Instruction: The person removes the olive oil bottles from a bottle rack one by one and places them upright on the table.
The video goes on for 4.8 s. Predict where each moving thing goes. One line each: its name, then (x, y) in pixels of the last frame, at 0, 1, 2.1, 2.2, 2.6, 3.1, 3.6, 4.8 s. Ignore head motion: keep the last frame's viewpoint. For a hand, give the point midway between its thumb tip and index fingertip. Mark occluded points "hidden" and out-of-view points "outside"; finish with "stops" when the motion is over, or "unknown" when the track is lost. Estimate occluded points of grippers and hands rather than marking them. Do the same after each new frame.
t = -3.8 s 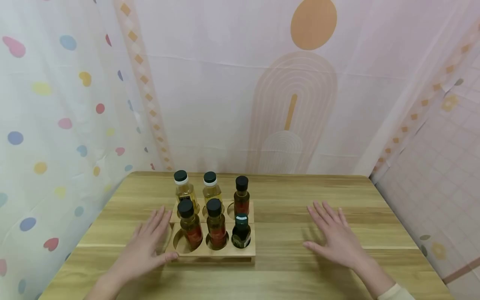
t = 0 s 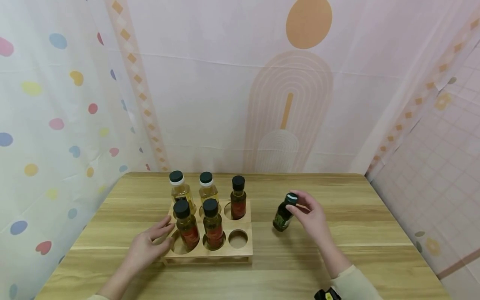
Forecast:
small dark green olive oil bottle: (285, 213) (335, 203) (338, 201) stops
right hand: (277, 198) (329, 187) (331, 185) (331, 185) (332, 184) (336, 193) (316, 200) (239, 215)

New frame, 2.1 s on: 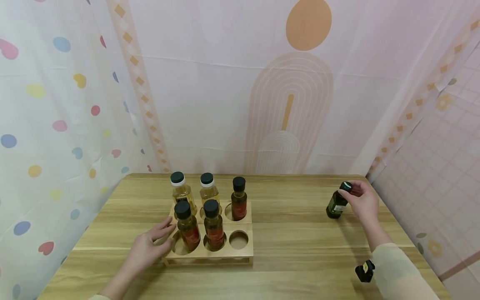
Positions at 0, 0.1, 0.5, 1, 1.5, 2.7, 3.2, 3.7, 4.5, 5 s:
right hand: (332, 186) (332, 186) (333, 185) (337, 194) (316, 201) (239, 216) (218, 215) (204, 216) (200, 210) (200, 210)

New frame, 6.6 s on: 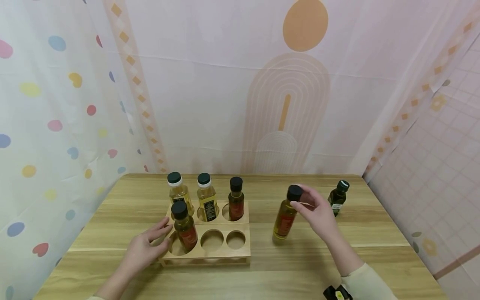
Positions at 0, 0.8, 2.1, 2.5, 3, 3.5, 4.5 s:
red-label olive oil bottle with black cap: (287, 214) (329, 214) (347, 209) stops
right hand: (281, 195) (327, 196) (343, 192) (344, 191) (346, 191) (351, 197) (313, 212)

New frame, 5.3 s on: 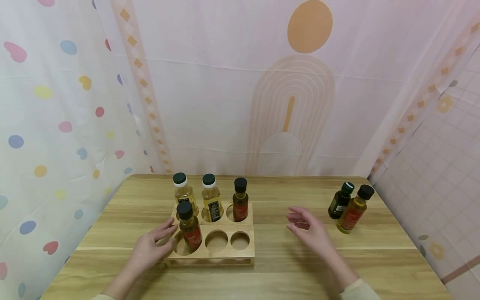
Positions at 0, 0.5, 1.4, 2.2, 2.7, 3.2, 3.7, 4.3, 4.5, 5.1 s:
red-label olive oil bottle with black cap: (190, 227) (190, 227) (190, 227) (190, 227) (190, 228) (190, 229) (190, 224) (204, 217) (211, 215) (254, 208)
right hand: (276, 216) (256, 220) (208, 223) (182, 212) (173, 210) (172, 210) (176, 205) (192, 195) (201, 195) (248, 189)

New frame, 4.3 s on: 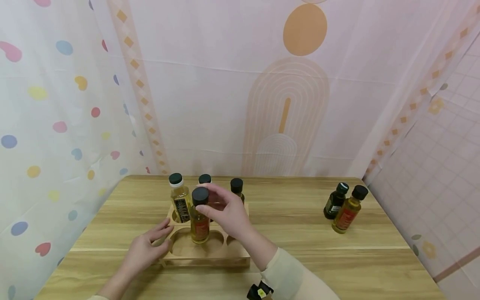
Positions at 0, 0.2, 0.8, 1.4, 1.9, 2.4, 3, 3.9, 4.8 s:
red-label olive oil bottle with black cap: (199, 217) (207, 216) (249, 209) (287, 216) (316, 221) (337, 225) (354, 227) (361, 226) (360, 226)
right hand: (188, 196) (197, 195) (244, 189) (282, 195) (314, 201) (335, 204) (353, 206) (360, 205) (358, 205)

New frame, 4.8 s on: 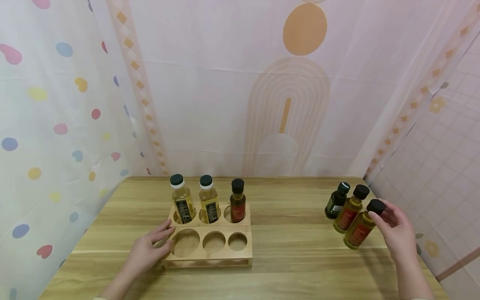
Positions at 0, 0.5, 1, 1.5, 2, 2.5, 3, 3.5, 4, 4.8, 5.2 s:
red-label olive oil bottle with black cap: (238, 202) (238, 202) (238, 202) (238, 202) (238, 202) (238, 202) (238, 202) (238, 202) (238, 202) (250, 192) (278, 195)
right hand: (360, 204) (365, 205) (361, 200) (345, 193) (313, 191) (279, 191) (253, 194) (234, 190) (225, 185) (243, 172) (270, 175)

